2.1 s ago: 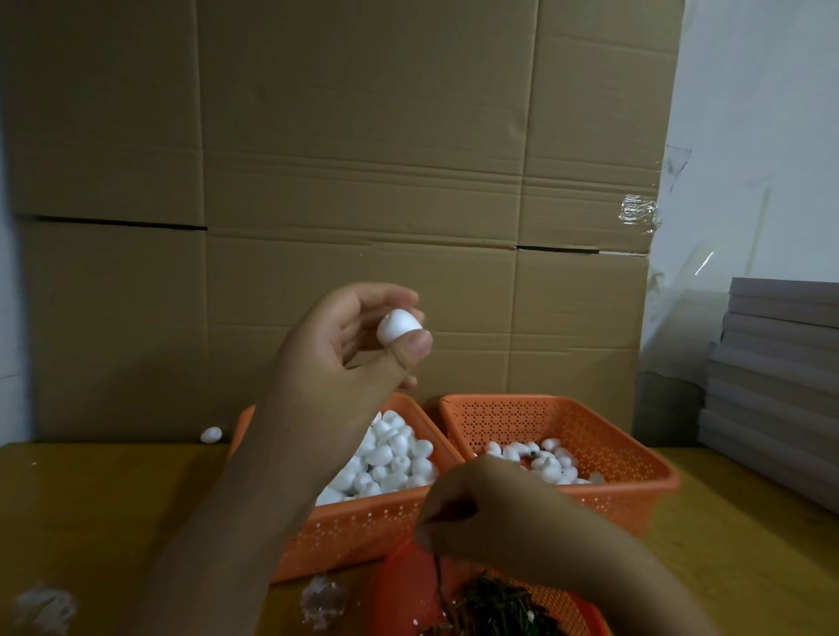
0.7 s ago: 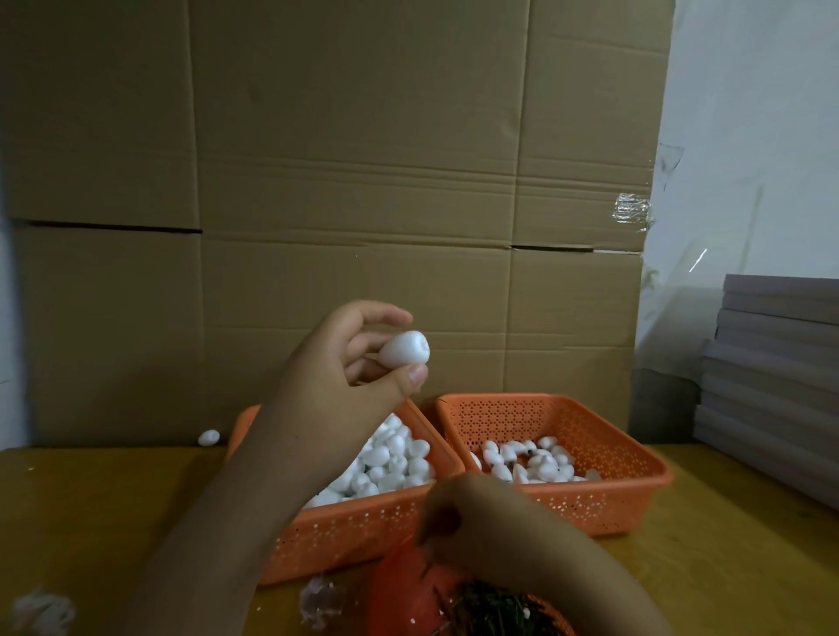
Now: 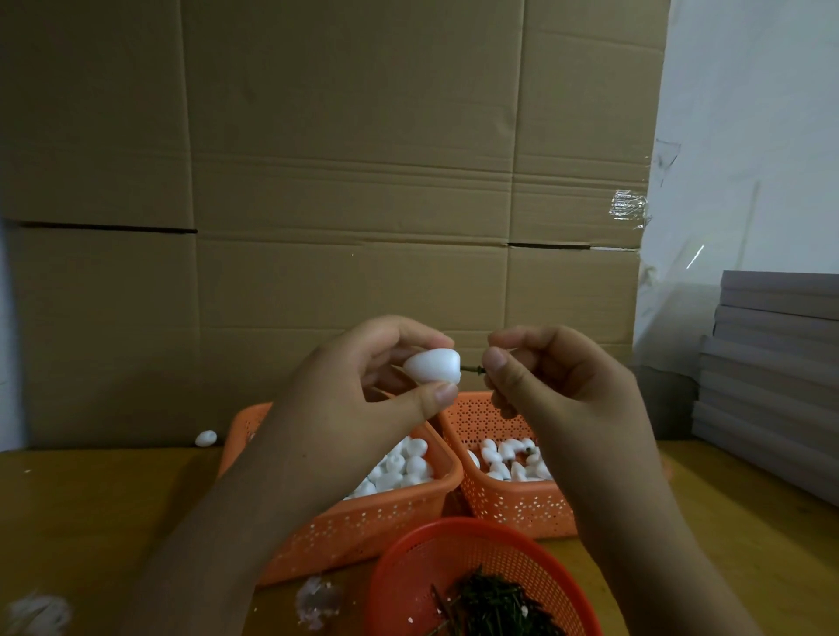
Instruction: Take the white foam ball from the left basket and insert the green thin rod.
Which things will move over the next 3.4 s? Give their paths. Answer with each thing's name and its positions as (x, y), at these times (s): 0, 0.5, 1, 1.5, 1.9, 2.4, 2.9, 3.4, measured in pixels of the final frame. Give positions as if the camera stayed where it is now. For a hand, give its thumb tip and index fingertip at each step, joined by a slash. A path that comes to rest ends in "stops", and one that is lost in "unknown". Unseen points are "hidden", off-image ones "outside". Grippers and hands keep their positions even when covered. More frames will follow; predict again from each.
white foam egg-shaped ball: (433, 367) (442, 383) (436, 367) (443, 374) (432, 374) (435, 392) (475, 365) (468, 363)
thin green rod: (475, 370) (473, 384) (472, 363) hidden hidden hidden (468, 391) (446, 383)
left hand: (458, 392)/(462, 351) (463, 407)/(462, 369) (461, 387)/(458, 354) (465, 389)/(468, 361) (461, 398)/(471, 360) (453, 405)/(465, 332) (464, 399)/(476, 409) (450, 388)/(459, 405)
right hand: (481, 359)/(487, 347) (467, 366)/(469, 353) (491, 361)/(476, 374) (481, 374)/(469, 383) (460, 372)/(434, 380) (421, 390)/(418, 399) (493, 350)/(464, 391) (464, 359)/(458, 373)

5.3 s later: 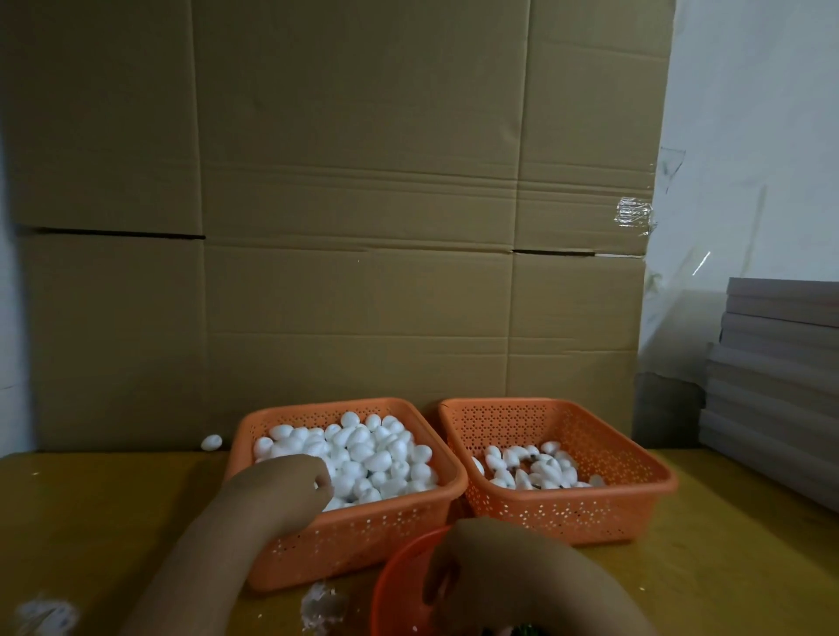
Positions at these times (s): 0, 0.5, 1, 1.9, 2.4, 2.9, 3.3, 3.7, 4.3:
white foam egg-shaped ball: hidden hidden hidden hidden (448, 372) (433, 369) (431, 371) (337, 333) (353, 349)
thin green rod: hidden hidden hidden (447, 399) (461, 406) (456, 396) (452, 389) (514, 364) (489, 375)

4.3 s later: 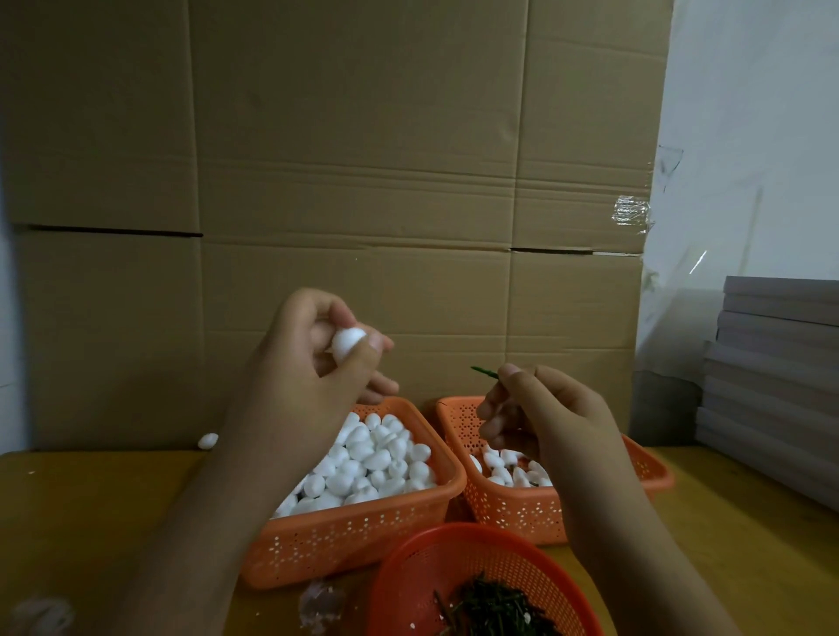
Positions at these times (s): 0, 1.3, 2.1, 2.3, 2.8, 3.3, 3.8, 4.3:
white foam egg-shaped ball: (350, 346) (369, 354) (363, 341) (370, 335) (394, 335) (341, 353) (358, 352) (376, 351)
thin green rod: (486, 372) (481, 375) (473, 379) (469, 380) (463, 385) (457, 388) (452, 393) (455, 368)
left hand: (372, 330)/(361, 320) (382, 367)/(405, 321) (377, 351)/(406, 317) (391, 344)/(395, 307) (387, 333)/(426, 311) (407, 337)/(398, 340) (365, 312)/(409, 334) (376, 317)/(384, 334)
right hand: (503, 367)/(484, 407) (497, 370)/(481, 409) (490, 375)/(476, 414) (486, 376)/(471, 414) (479, 380)/(465, 419) (473, 382)/(460, 425) (468, 386)/(455, 428) (471, 368)/(458, 409)

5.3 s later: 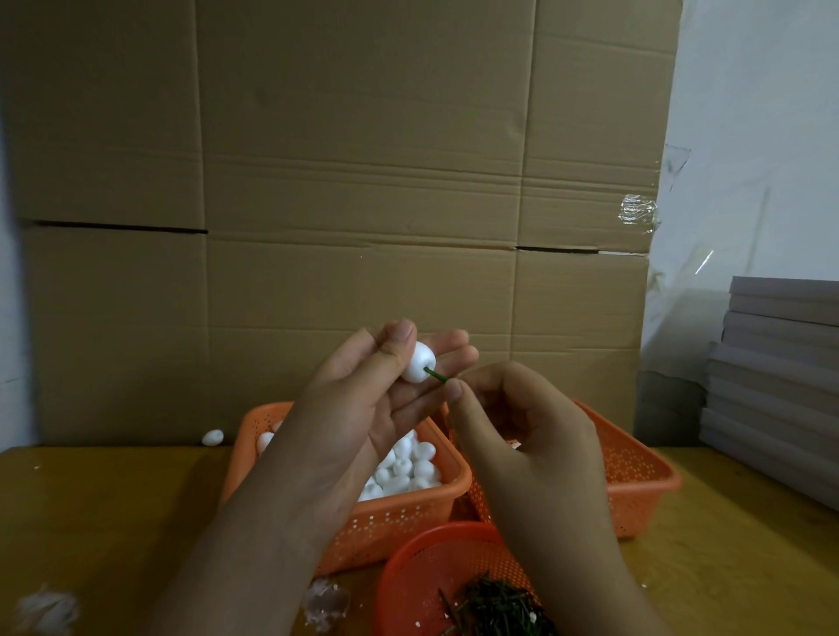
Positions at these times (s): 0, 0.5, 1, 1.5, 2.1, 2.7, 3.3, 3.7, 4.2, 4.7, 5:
white foam egg-shaped ball: (417, 362) (441, 372) (490, 393) (520, 425) hidden hidden hidden hidden hidden hidden hidden
thin green rod: (437, 375) (478, 393) (511, 407) (540, 432) hidden hidden hidden hidden hidden hidden hidden
white foam egg-shaped ball: hidden hidden hidden hidden hidden (393, 399) (446, 359) (448, 356) (454, 350) (441, 352) (437, 349)
left hand: (411, 327)/(425, 349) (440, 340)/(460, 344) (393, 350)/(397, 342) (338, 434)/(344, 447) (392, 466)/(388, 471) (401, 395)/(397, 381) (461, 375)/(484, 339) (464, 368)/(470, 345) (455, 368)/(470, 330) (462, 371)/(461, 339) (454, 359)/(451, 342)
right hand: (445, 389)/(438, 408) (447, 388)/(443, 412) (499, 398)/(500, 431) (556, 419)/(563, 382) (554, 430)/(520, 429) (454, 516)/(444, 518) (492, 357)/(456, 357) (467, 366)/(455, 350) (502, 359)/(472, 340) (496, 364)/(479, 325) (490, 367)/(467, 332)

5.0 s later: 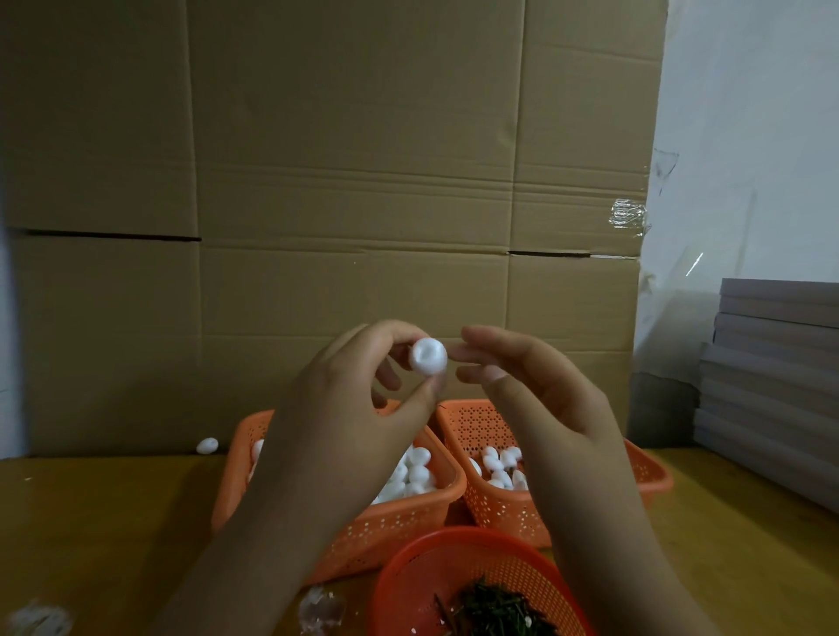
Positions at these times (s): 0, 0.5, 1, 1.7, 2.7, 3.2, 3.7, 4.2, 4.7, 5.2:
white foam egg-shaped ball: (429, 355) (406, 334) hidden hidden hidden hidden hidden (397, 336) (417, 343) (437, 355)
left hand: (445, 365)/(442, 349) (386, 326)/(430, 338) unknown
right hand: (481, 373)/(457, 339) (477, 400)/(447, 401) unknown

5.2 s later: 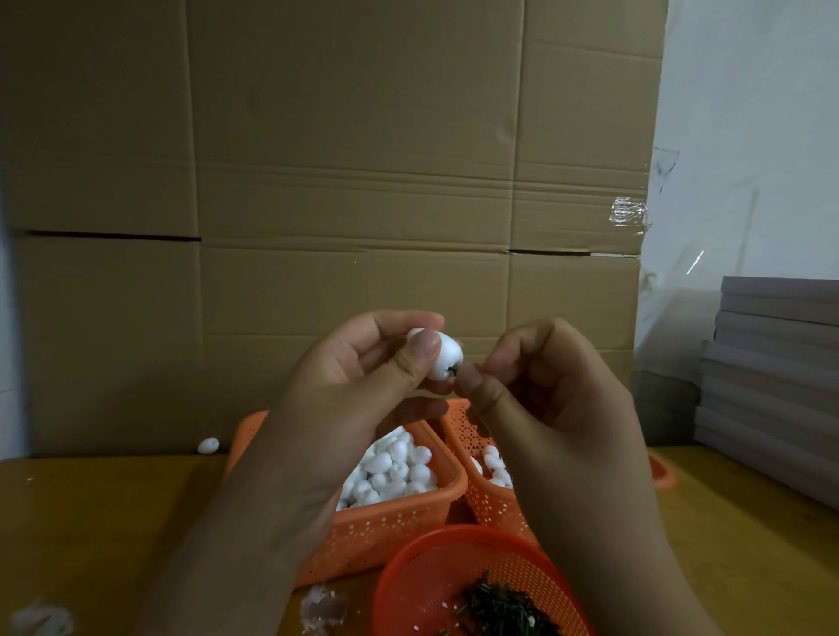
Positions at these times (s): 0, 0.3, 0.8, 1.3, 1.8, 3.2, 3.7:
white foam egg-shaped ball: (438, 354) (442, 353) (418, 340) (416, 342) (436, 359) (482, 374) (477, 377)
thin green rod: (454, 372) (464, 372) (444, 357) (445, 357) (456, 374) (453, 386) (452, 383)
left hand: (435, 348)/(452, 325) (463, 340)/(456, 324) (411, 326)/(428, 317) (410, 331)/(422, 316) (439, 354)/(448, 340) (491, 404)/(473, 357) (452, 389)/(452, 384)
right hand: (458, 378)/(478, 383) (464, 374)/(496, 391) (452, 372)/(453, 371) (458, 377)/(458, 387) (451, 381)/(451, 395) (492, 352)/(472, 369) (500, 364)/(473, 368)

